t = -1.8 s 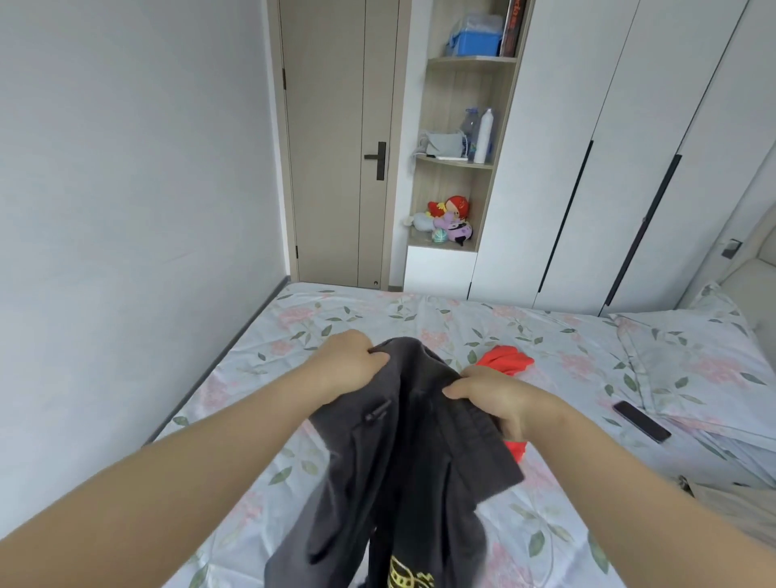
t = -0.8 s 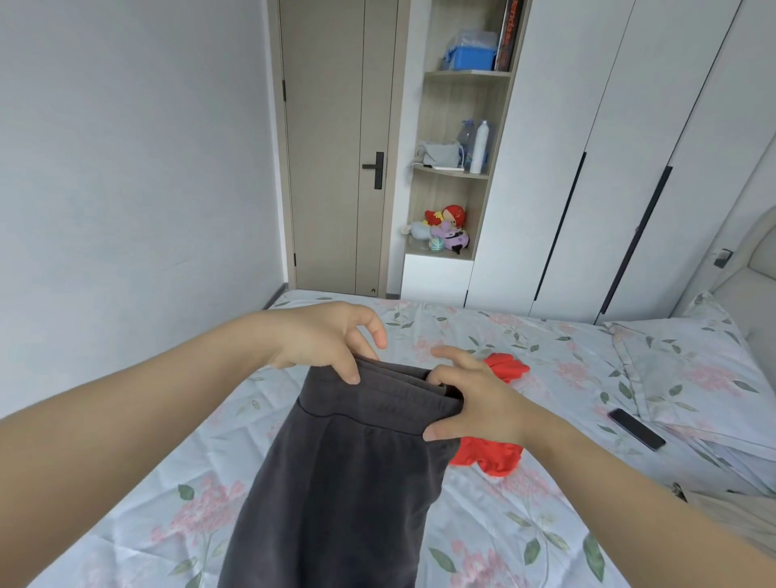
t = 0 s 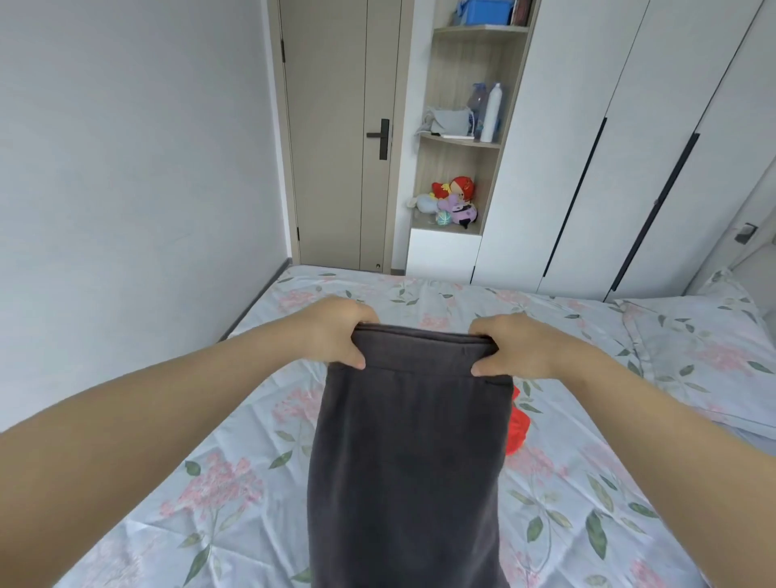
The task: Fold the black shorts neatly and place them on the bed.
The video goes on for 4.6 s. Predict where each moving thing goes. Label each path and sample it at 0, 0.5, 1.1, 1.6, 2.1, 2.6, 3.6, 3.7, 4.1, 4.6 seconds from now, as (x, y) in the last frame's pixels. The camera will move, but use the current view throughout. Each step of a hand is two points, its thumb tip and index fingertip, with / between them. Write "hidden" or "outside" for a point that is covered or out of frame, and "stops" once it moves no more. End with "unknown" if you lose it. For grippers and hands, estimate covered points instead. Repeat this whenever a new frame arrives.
black shorts with yellow print: (410, 461) (419, 377) (396, 584) (393, 526) (390, 533) outside outside outside outside outside
left hand: (362, 361)/(380, 331) (358, 345)/(363, 326) outside (360, 488)/(357, 445) outside/(362, 575) outside (353, 556)/(338, 573) (355, 553)/(344, 571) (442, 529)/(433, 540) outside
right hand: (473, 368)/(482, 358) (485, 357)/(486, 335) outside (441, 493)/(437, 461) outside/(409, 571) outside (433, 587)/outside outside outside outside

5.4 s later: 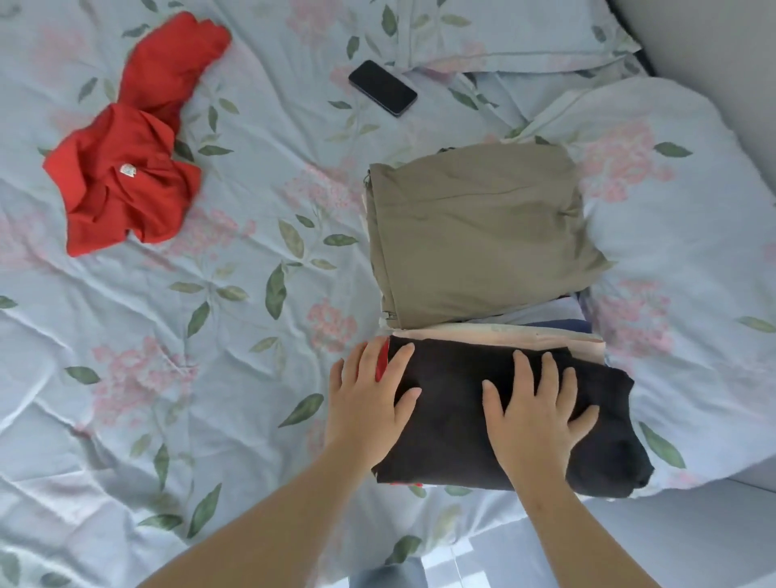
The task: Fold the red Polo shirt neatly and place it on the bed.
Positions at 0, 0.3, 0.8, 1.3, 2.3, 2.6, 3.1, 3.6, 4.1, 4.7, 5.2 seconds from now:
black shorts with yellow print: (473, 418) (539, 417) stops
red polo shirt: (133, 152) (133, 152) (133, 152) (121, 180) (97, 488) (65, 566) outside (0, 540) outside outside outside
left hand: (409, 395)/(401, 351) (260, 362)/(251, 325) (185, 292)/(172, 266) (141, 234)/(141, 237) (16, 523)/(25, 527) (23, 533)/(32, 432) outside outside unknown
right hand: (485, 388)/(514, 360) (320, 355)/(325, 323) (228, 298)/(237, 258) (231, 301)/(238, 259) (189, 444)/(137, 422) outside outside (74, 474)/(54, 447) unknown

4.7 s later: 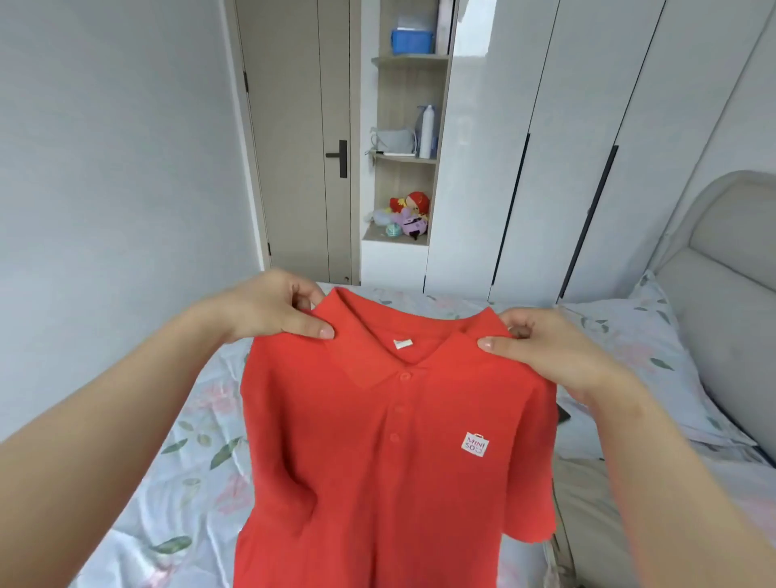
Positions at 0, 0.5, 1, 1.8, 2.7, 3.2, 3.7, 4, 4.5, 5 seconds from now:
red polo shirt: (394, 455) (347, 496) outside (266, 500) (295, 511) (291, 513) (303, 527) (308, 534) (306, 530) (322, 528)
left hand: (332, 337)/(330, 328) (298, 346)/(290, 362) (206, 386)/(200, 413) (260, 414)/(255, 418) (249, 476)/(240, 474) (234, 486)/(223, 486) (236, 504)/(238, 476) (312, 532)/(313, 500) (291, 517)/(299, 501) (308, 517)/(305, 499)
right hand: (477, 344)/(477, 341) (452, 376)/(455, 379) (473, 433)/(479, 433) (363, 419)/(370, 415) (316, 507)/(326, 482) (315, 510)/(326, 484) (401, 534)/(412, 525) (373, 509)/(372, 502) (350, 487)/(358, 493) (376, 510)/(377, 493)

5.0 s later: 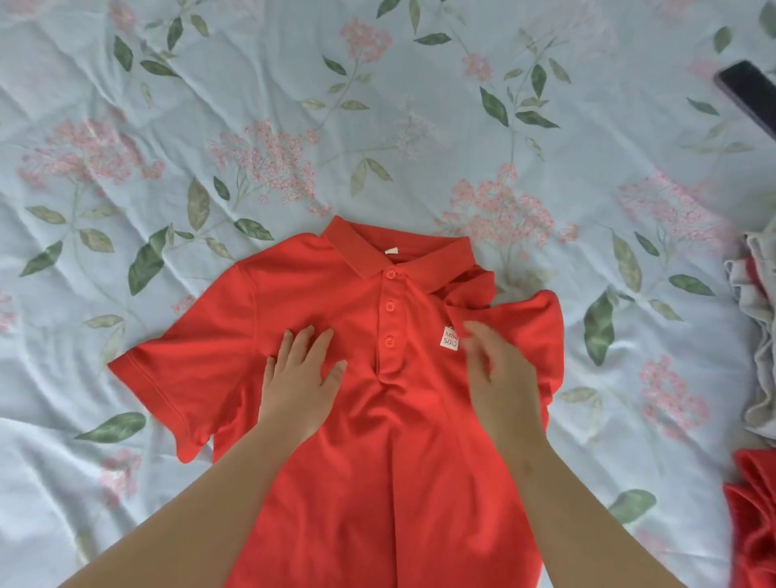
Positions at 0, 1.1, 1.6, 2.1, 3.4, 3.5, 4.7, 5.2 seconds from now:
red polo shirt: (382, 412) (390, 390) (383, 328) (390, 302) (401, 312) (403, 313) (381, 313) (392, 319)
left hand: (340, 357)/(326, 322) (337, 236)/(306, 230) (314, 182)/(311, 188) (395, 188)/(344, 137) (455, 278)/(430, 241) (456, 285)/(433, 248) (190, 248)/(178, 244) (343, 258)/(310, 221)
right hand: (468, 347)/(464, 315) (451, 263)/(470, 254) (458, 184)/(465, 177) (486, 188)/(505, 138) (581, 287)/(593, 297) (594, 297)/(603, 301) (384, 315)/(405, 265) (505, 289)/(526, 282)

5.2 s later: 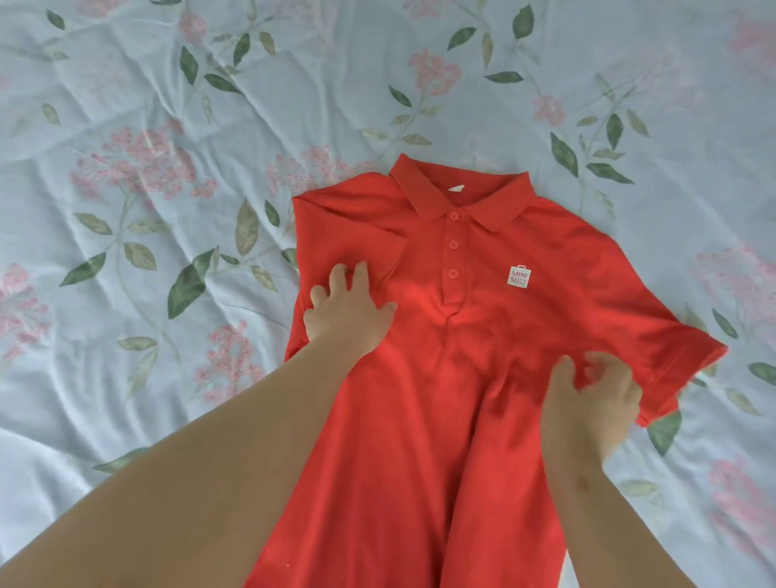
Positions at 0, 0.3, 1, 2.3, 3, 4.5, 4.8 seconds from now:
red polo shirt: (436, 376) (441, 387) (440, 395) (436, 463) (434, 494) (408, 423) (489, 437)
left hand: (389, 302)/(358, 258) (463, 355)/(435, 296) (423, 365)/(415, 324) outside outside/(225, 557) (314, 432)/(306, 379) (462, 469)/(458, 394)
right hand: (567, 362)/(590, 355) (629, 363)/(639, 388) (551, 412)/(592, 381) outside outside (357, 265)/(358, 235) (472, 252)/(460, 231)

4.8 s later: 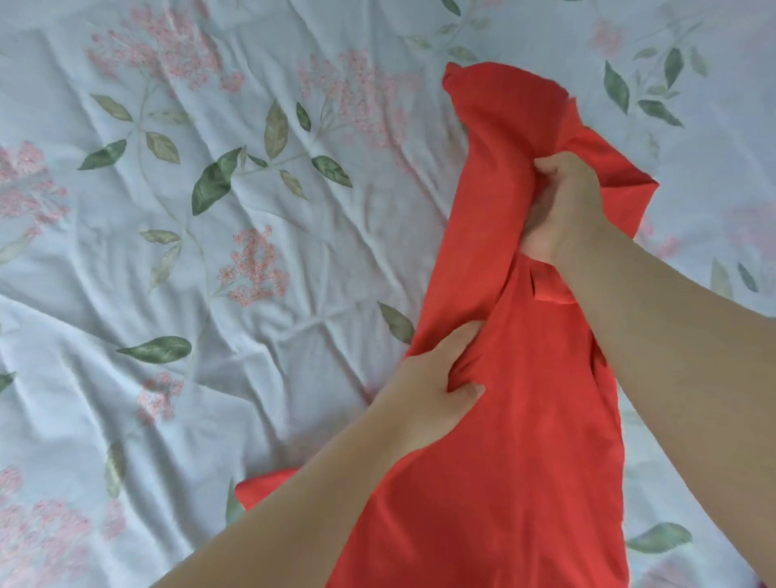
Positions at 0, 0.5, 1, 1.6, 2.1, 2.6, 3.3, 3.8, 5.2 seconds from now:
red polo shirt: (509, 352) (519, 362) (544, 382) (567, 405) (567, 414) (565, 414) (559, 425) outside (551, 327)
left hand: (480, 377)/(483, 310) (510, 436)/(506, 403) (536, 486)/(527, 434) outside/(567, 575) outside/(486, 562) outside outside/(416, 573) outside (458, 383)/(442, 376)
right hand: (517, 168)/(505, 146) (562, 256)/(570, 260) (610, 330)/(621, 333) (608, 537)/(584, 546) outside outside outside outside (571, 440)/(579, 433)

